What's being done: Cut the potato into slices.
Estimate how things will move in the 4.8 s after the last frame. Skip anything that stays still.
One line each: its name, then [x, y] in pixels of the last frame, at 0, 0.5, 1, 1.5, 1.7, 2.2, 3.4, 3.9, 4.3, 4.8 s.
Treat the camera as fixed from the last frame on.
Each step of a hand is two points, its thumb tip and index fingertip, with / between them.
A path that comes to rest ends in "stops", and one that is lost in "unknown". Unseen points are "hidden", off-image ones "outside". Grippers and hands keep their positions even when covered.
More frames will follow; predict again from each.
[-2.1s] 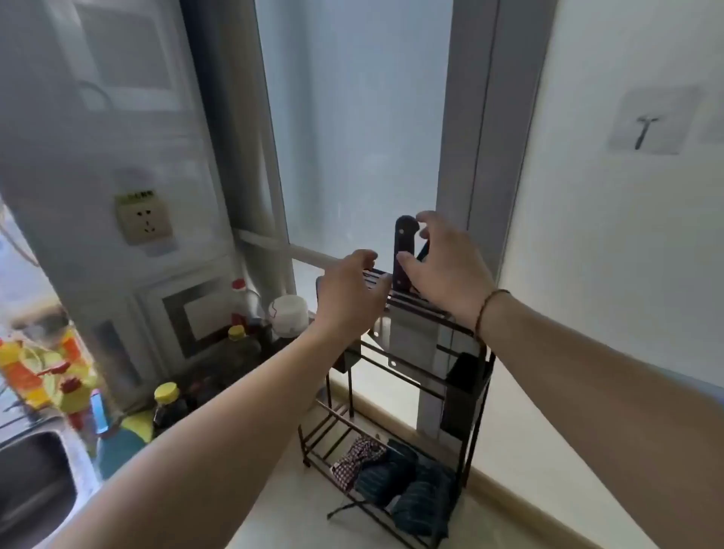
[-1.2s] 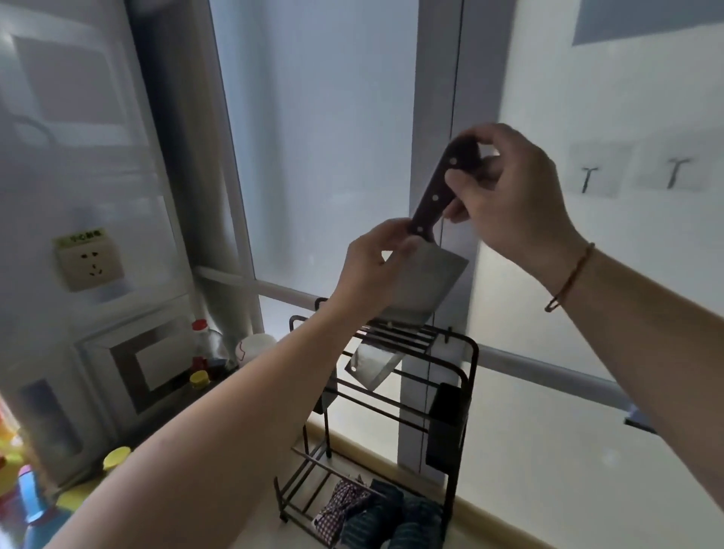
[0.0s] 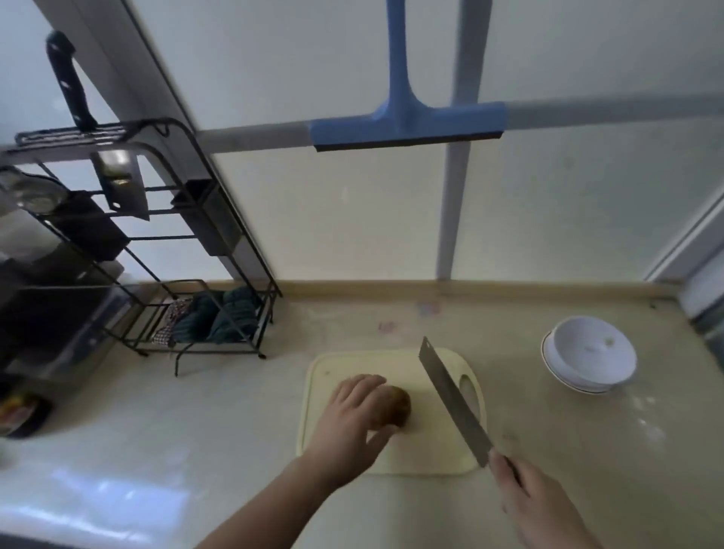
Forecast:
cleaver with dark wooden handle: [464, 417] [409, 396] [388, 392] [390, 402] [380, 396] [385, 394] [380, 385] [386, 384] [378, 385] [378, 386]
brown potato: [388, 406] [385, 404] [373, 400] [370, 401] [370, 399] [371, 401] stops
left hand: [399, 424]/[397, 388] [394, 426]/[392, 384] [381, 418]/[380, 385] [376, 420]/[376, 388] [376, 415]/[377, 388] [378, 414]/[379, 388] [378, 415]/[378, 385] [378, 415]/[371, 383] stops
right hand: [484, 452]/[486, 483] [427, 421]/[431, 459] [400, 412]/[417, 449] [399, 426]/[416, 463] [401, 426]/[399, 452] [400, 418]/[400, 446] [393, 404]/[404, 443] [399, 402]/[410, 446] [393, 406]/[393, 446] [394, 408]/[392, 448]

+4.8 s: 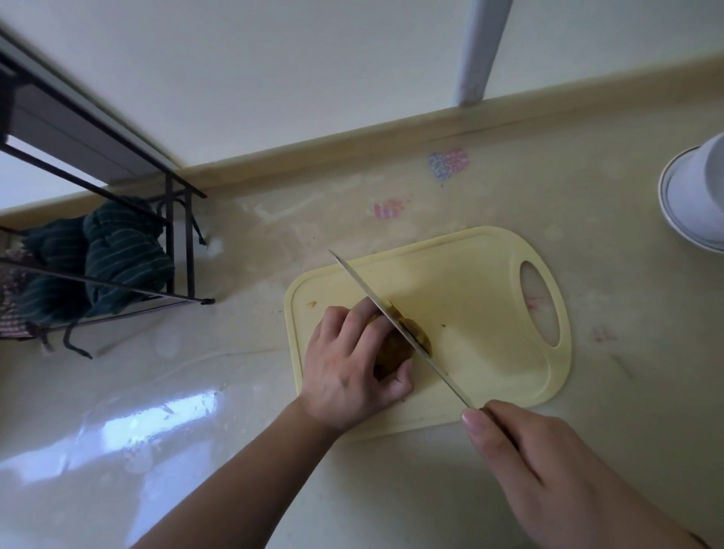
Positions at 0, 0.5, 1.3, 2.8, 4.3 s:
cleaver with dark wooden handle: [424, 354] [428, 354] [420, 320] [408, 342] [414, 354]
right hand: [495, 433]/[473, 452] [474, 405]/[492, 453] [457, 359]/[486, 405] [449, 389]/[469, 447] [459, 404]/[480, 461]

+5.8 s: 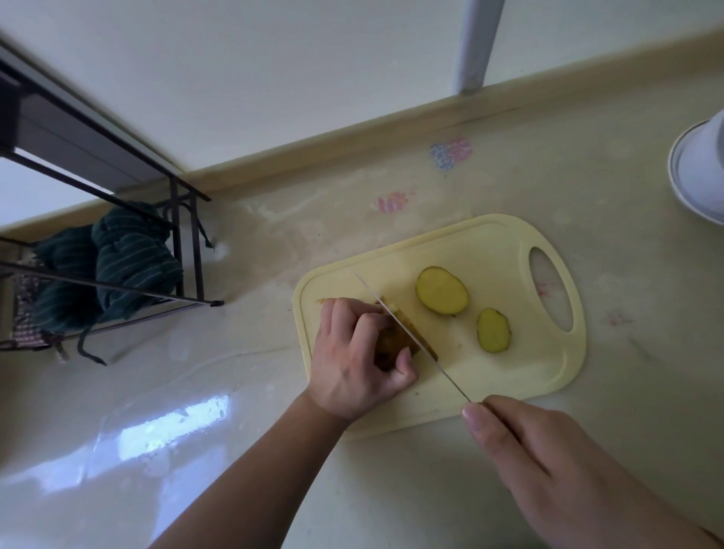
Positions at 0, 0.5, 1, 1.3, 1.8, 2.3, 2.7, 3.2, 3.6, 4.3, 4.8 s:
cleaver with dark wooden handle: [432, 359] [426, 358] [435, 361] [428, 356] [432, 311] [425, 316] [444, 319] [589, 275] [595, 283] [605, 293] [625, 290]
brown potato: [391, 337] [389, 338] [388, 334] [390, 337] [386, 338] [386, 348] [407, 365] stops
small potato end slice: [493, 329] [493, 329] [493, 329] [493, 329] [493, 329] [493, 329] [493, 329] [493, 329] [493, 329] [493, 329] [506, 280]
round potato slice: [416, 337] [418, 349] [430, 354] [437, 357] [475, 306] [441, 351] [456, 355] [434, 300] [429, 301] [451, 273] [451, 273]
left hand: [405, 338]/[381, 317] [406, 339]/[380, 320] [407, 337]/[383, 318] [404, 340]/[381, 321] [404, 340]/[382, 317] [412, 361]/[381, 320] [468, 368]/[468, 361] [440, 268]/[435, 265] [439, 308]/[460, 258] [476, 310]/[495, 265] [504, 298]/[507, 249]
right hand: [479, 421]/[479, 439] [490, 434]/[493, 465] [506, 433]/[471, 439] [493, 429]/[486, 435] [468, 326]/[488, 394] [474, 388]/[501, 397] [492, 405]/[519, 399] [674, 358]/[643, 381] [661, 371]/[675, 410] [699, 393]/[666, 415] outside/[664, 407]

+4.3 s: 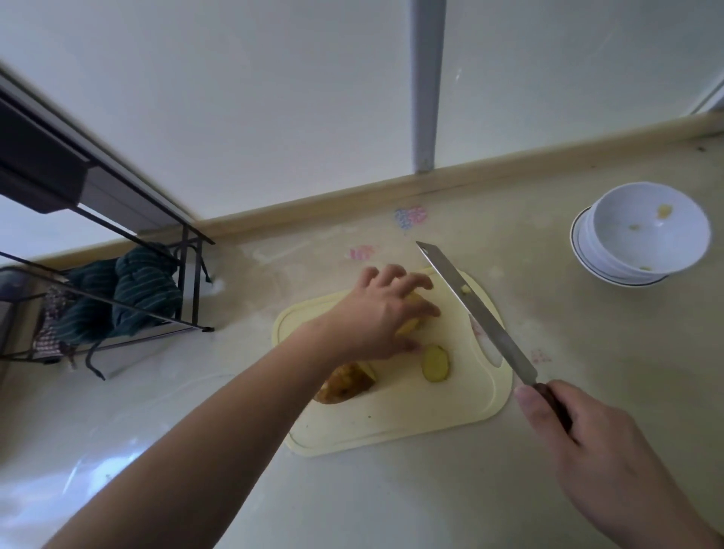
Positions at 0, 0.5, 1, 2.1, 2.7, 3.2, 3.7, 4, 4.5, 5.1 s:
cleaver with dark wooden handle: [493, 328] [503, 325] [450, 354] [358, 388] [360, 382] [352, 379] [360, 378] [370, 355] [349, 379] [345, 370]
brown potato: [344, 381] [344, 381] [344, 381] [337, 368] [340, 362] [330, 360] [333, 360] [326, 362] stops
small potato end slice: [436, 362] [442, 320] [430, 273] stops
left hand: [419, 344]/[437, 307] [441, 334]/[444, 295] [359, 310]/[354, 290] [360, 389]/[346, 354] [358, 382]/[347, 351] stops
right hand: [536, 398]/[545, 429] [544, 398]/[544, 423] [491, 414]/[492, 436] [403, 466]/[388, 436] [388, 444]/[392, 458] [364, 422]/[376, 442] [379, 413]/[390, 442] [394, 385]/[420, 435] [362, 431]/[398, 478] [365, 407]/[396, 455]

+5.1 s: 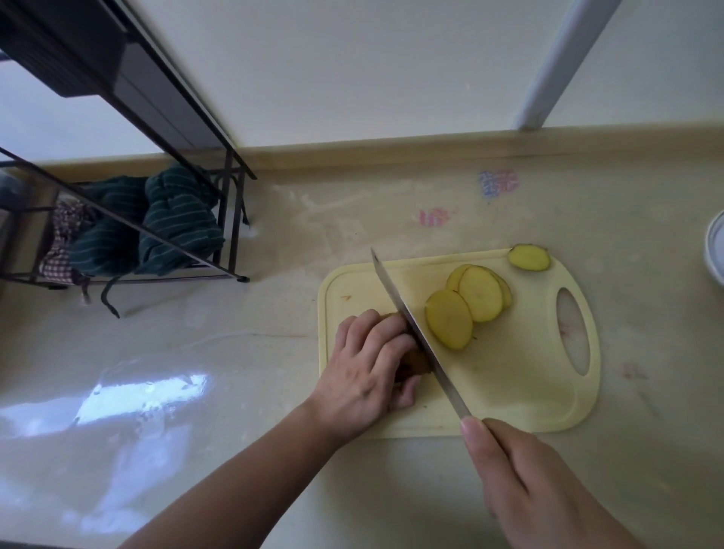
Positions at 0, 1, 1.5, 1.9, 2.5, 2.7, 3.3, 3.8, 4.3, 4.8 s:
cleaver with dark wooden handle: [436, 362] [428, 326] [434, 342] [437, 368] [434, 364] [432, 364] [411, 334] [436, 335] [427, 341] [409, 317]
brown potato: [407, 351] [402, 342] [401, 340] stops
left hand: [418, 366]/[409, 332] [414, 354]/[401, 325] [410, 359]/[398, 329] [409, 356]/[398, 324] [407, 355]/[397, 324] [408, 355]/[397, 325] [408, 351]/[397, 323] [401, 360]/[394, 332] stops
right hand: [475, 418]/[491, 473] [466, 361]/[489, 410] [482, 402]/[508, 451] [482, 434]/[511, 479] [483, 430]/[502, 479] [471, 418]/[499, 469] [446, 387]/[465, 434] [472, 373]/[491, 438] [470, 388]/[500, 438] [440, 350]/[463, 405]

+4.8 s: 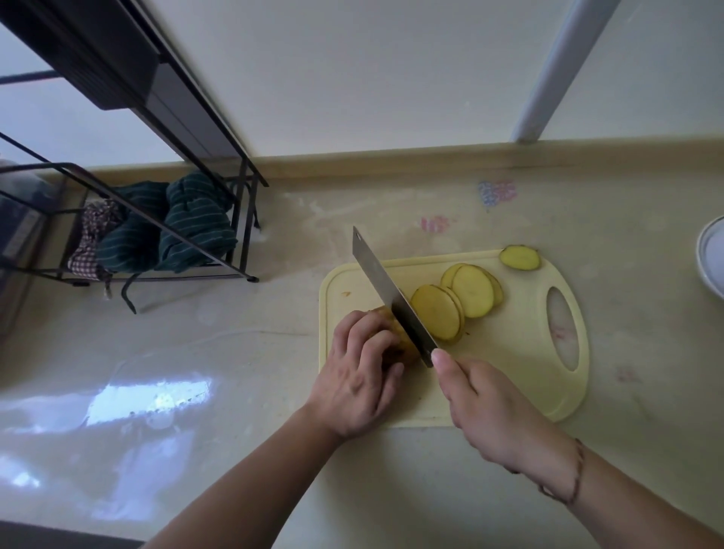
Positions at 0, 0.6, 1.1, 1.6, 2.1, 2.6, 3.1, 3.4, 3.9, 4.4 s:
cleaver with dark wooden handle: [407, 315] [426, 337] [415, 357] [413, 348] [405, 337] [413, 349] [417, 337] [448, 332] [411, 358] [411, 356]
right hand: [436, 345]/[458, 400] [467, 389]/[494, 447] [455, 420]/[471, 460] [453, 414]/[475, 458] [437, 387]/[459, 437] [453, 403]/[472, 449] [454, 373]/[479, 428] [483, 363]/[490, 424] [452, 415]/[474, 464] [447, 413]/[466, 457]

